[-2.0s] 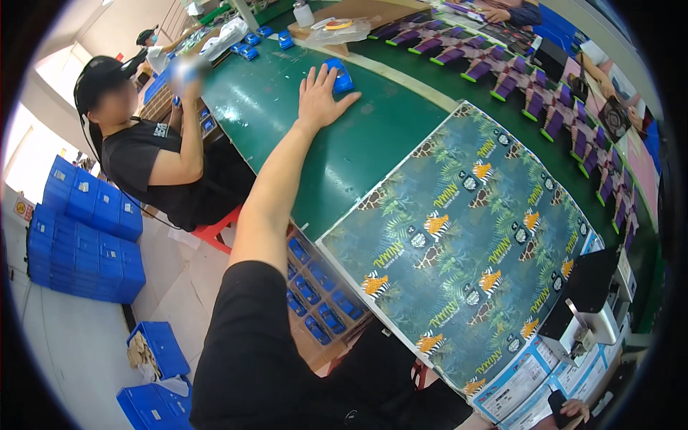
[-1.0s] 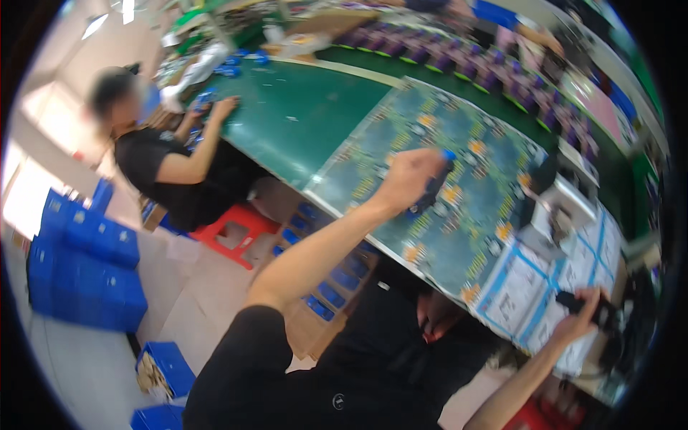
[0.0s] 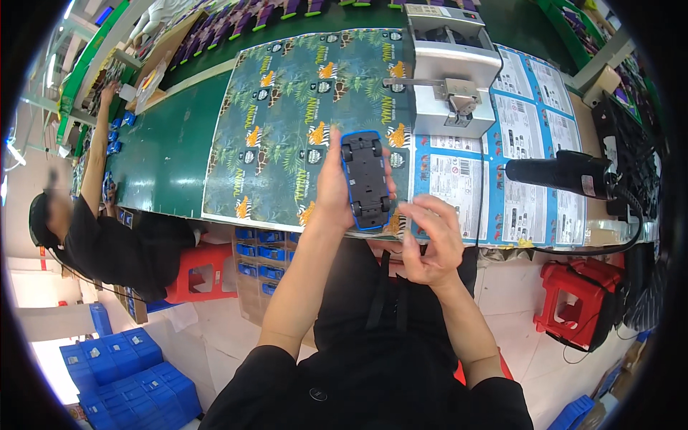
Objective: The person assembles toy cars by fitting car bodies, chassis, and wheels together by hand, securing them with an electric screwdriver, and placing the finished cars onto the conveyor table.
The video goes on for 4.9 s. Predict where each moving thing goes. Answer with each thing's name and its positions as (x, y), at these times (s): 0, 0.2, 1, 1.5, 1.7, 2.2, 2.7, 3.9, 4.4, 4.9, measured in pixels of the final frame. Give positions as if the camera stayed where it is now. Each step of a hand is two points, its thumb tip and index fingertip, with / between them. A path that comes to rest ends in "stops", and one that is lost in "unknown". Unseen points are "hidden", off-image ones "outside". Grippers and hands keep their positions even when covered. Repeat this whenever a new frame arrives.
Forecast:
blue toy car body: (365, 181) (366, 179) (366, 177) (363, 183) (372, 189) (384, 191) (384, 192) (388, 193) (365, 174) (366, 178)
black electric screwdriver: (559, 174) (559, 174) (557, 152) (528, 118) (557, 132) (496, 162) (452, 192) (574, 55) (543, 189) (458, 245)
dark gray chassis plate: (367, 181) (367, 179) (368, 177) (365, 183) (375, 192) (385, 194) (388, 196) (389, 192) (367, 176) (367, 179)
left hand: (328, 131)/(384, 152) (329, 129)/(384, 149) (318, 128)/(386, 151) (322, 135)/(381, 156) (367, 158)/(390, 155) (400, 180)/(400, 161) (400, 181)/(399, 162) (404, 195)/(399, 155) (371, 165)/(367, 131) (375, 167)/(367, 133)
right hand: (411, 232)/(408, 212) (403, 231)/(394, 208) (603, 178)/(556, 107) (561, 117)/(504, 91) (603, 166)/(531, 83) (582, 254)/(506, 124) (494, 281)/(472, 162) unknown

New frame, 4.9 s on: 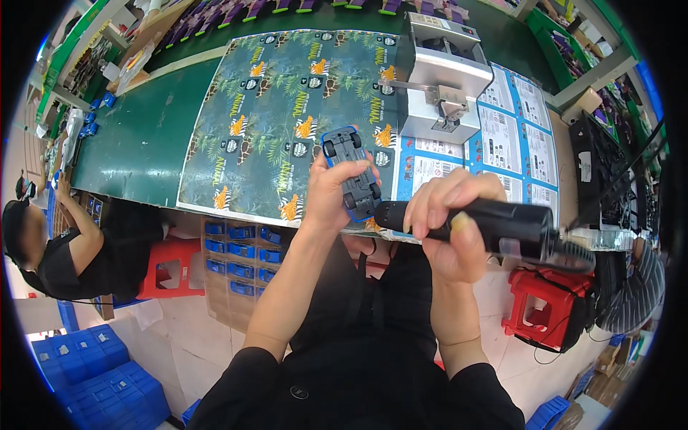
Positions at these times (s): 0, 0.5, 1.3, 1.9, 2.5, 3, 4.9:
blue toy car body: (351, 174) (358, 171) (365, 182) (383, 240) (356, 252) (346, 230) (342, 202)
black electric screwdriver: (471, 224) (447, 228) (568, 89) (550, 102) stops
dark gray chassis plate: (353, 175) (358, 172) (367, 183) (384, 240) (359, 252) (350, 232) (407, 167)
left hand: (362, 164)/(355, 130) (371, 160)/(363, 135) (380, 175)/(373, 139) (354, 191)/(407, 204) (320, 206)/(376, 213) (294, 211)/(349, 188) (290, 170)/(346, 161)
right hand: (441, 226)/(458, 202) (416, 232)/(440, 212) (627, 115)/(600, 94) (402, 223)/(415, 201) (387, 258)/(398, 244) (383, 255)/(377, 257) (386, 226)/(384, 218)

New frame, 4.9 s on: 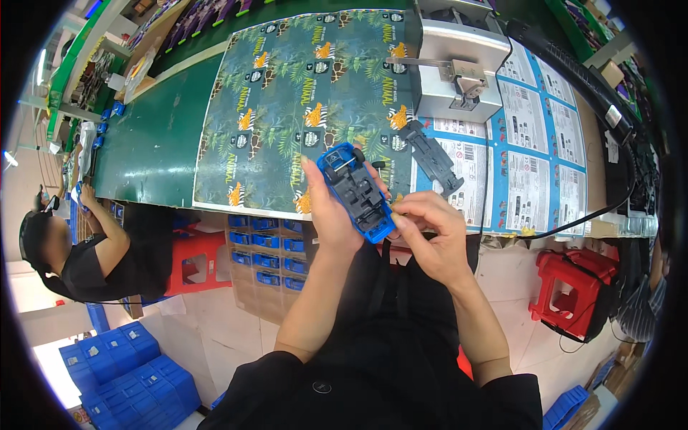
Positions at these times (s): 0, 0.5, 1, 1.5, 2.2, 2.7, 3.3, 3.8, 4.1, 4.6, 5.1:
blue toy car body: (356, 193) (366, 195) (364, 196) (361, 192) (350, 183) (351, 184) (322, 187) (327, 189) (331, 188) (337, 178) (330, 124)
black plastic car interior: (359, 195) (369, 196) (367, 197) (367, 192) (371, 168) (360, 175) (327, 189) (335, 190) (339, 191) (403, 165) (428, 200)
axle with two black wheels: (345, 166) (363, 173) (371, 173) hidden hidden hidden (375, 103) stops
axle with two black wheels: hidden (385, 217) (389, 209) (388, 204) (391, 189) (380, 191) (403, 163) (382, 130) stops
left hand: (299, 164)/(358, 149) (311, 176)/(363, 154) (309, 172)/(362, 152) (308, 167)/(362, 151) (291, 165)/(340, 141) (321, 157)/(344, 141) (287, 165)/(317, 144) (296, 167)/(323, 146) (306, 166)/(327, 145) (283, 149)/(331, 137) (326, 91)/(315, 83)
right hand: (404, 217)/(402, 209) (399, 219)/(394, 209) (399, 222)/(401, 216) (396, 213)/(400, 190) (406, 186)/(404, 172) (398, 182)/(396, 169) (415, 161)/(417, 146) (378, 153)/(379, 115) (361, 171)/(370, 140) (412, 172)/(405, 155) (449, 195)/(428, 186)

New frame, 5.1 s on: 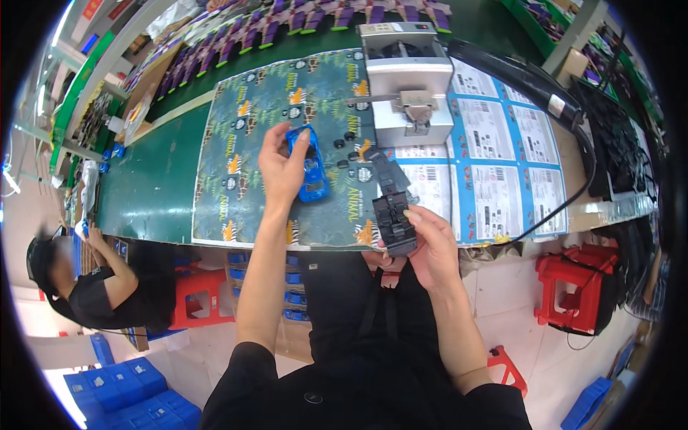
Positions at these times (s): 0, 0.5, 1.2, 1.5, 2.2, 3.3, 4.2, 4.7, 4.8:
black plastic car interior: (394, 221) (407, 241) (455, 302) (485, 301) (527, 395) hidden hidden hidden hidden
left hand: (301, 134)/(291, 127) (393, 239)/(395, 222) (448, 293)/(450, 289) (477, 300)/(480, 299) (537, 394)/(536, 391) unknown
right hand: (413, 215)/(394, 209) (429, 237)/(418, 224) (465, 298)/(464, 285) (492, 308)/(490, 300) (523, 392)/(524, 384) unknown

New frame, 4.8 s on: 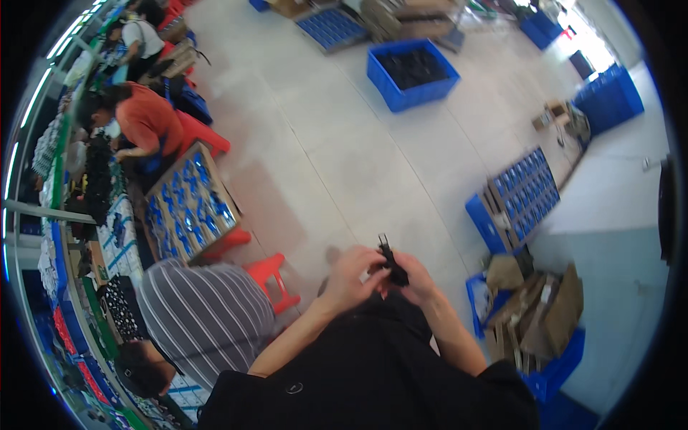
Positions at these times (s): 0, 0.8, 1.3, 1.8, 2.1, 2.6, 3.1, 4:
black plastic car interior: (393, 266) (268, 87) (229, 64) (213, 40) (187, 33) (146, 57) (108, 110) (112, 126)
tiny black plastic part: hidden (246, 101) (203, 85) hidden hidden hidden hidden hidden
left hand: (383, 269)/(381, 258) (247, 106)/(246, 105) (201, 82)/(203, 83) (187, 63)/(189, 64) (180, 61)/(181, 63) (178, 92)/(180, 93) (263, 71)/(266, 74) (272, 15)/(276, 18)
right hand: (398, 251)/(375, 258) (261, 80)/(258, 95) (225, 53)/(223, 68) (211, 31)/(208, 43) (185, 27)/(184, 35) (143, 53)/(144, 59) (104, 110)/(106, 113) (107, 125)/(111, 129)

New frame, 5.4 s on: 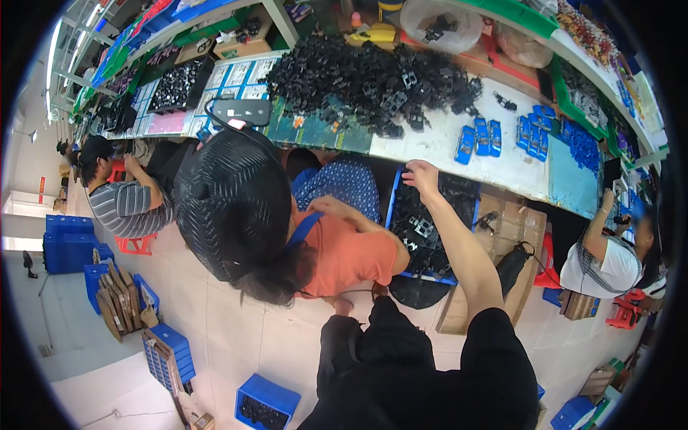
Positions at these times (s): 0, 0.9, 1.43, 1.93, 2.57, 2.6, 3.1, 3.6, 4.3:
black plastic car interior: hidden (447, 73) (439, 36) hidden hidden hidden hidden hidden hidden
tiny black plastic part: hidden hidden hidden hidden hidden hidden hidden (307, 379) (336, 335)
black plastic car interior: hidden hidden hidden hidden hidden hidden (458, 121) (440, 188) (434, 215)
left hand: (306, 414)/(306, 411) (308, 408)/(307, 404) (313, 406)/(311, 402) (315, 398)/(314, 394) (306, 407)/(305, 403) (307, 407)/(306, 403) (316, 396)/(315, 391) (308, 373)/(306, 370) (344, 338)/(340, 328)
right hand: (407, 161)/(405, 161) (442, 72)/(446, 67) (433, 44)/(447, 35) (444, 62)/(448, 48) (428, 124)/(428, 121) (429, 125)/(429, 121) (466, 131)/(467, 128) (460, 189)/(460, 180) (449, 220)/(449, 214)

